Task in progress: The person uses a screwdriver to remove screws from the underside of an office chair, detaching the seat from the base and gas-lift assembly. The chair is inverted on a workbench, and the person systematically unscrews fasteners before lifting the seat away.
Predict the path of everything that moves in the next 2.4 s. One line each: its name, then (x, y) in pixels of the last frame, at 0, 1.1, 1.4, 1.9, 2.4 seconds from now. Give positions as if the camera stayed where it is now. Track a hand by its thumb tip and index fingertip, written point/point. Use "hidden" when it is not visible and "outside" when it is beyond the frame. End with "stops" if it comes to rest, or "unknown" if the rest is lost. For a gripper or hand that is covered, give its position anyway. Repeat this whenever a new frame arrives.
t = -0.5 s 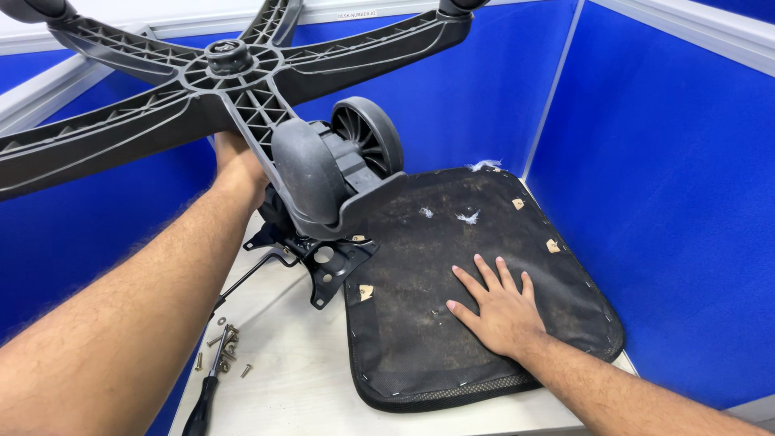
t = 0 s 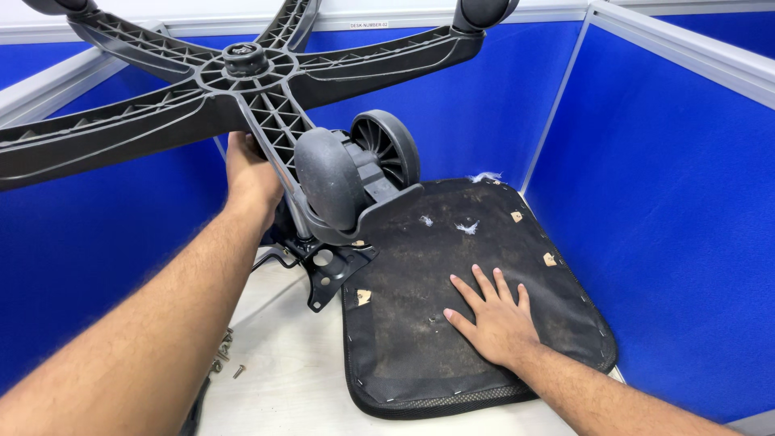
left hand: (297, 152)/(260, 121) (252, 286)/(339, 240) (262, 275)/(348, 235) (417, 329)/(394, 256) (414, 352)/(392, 259)
right hand: (448, 314)/(455, 279) (558, 245)/(452, 225) (549, 243)/(444, 225) (423, 315)/(424, 226) (417, 334)/(417, 239)

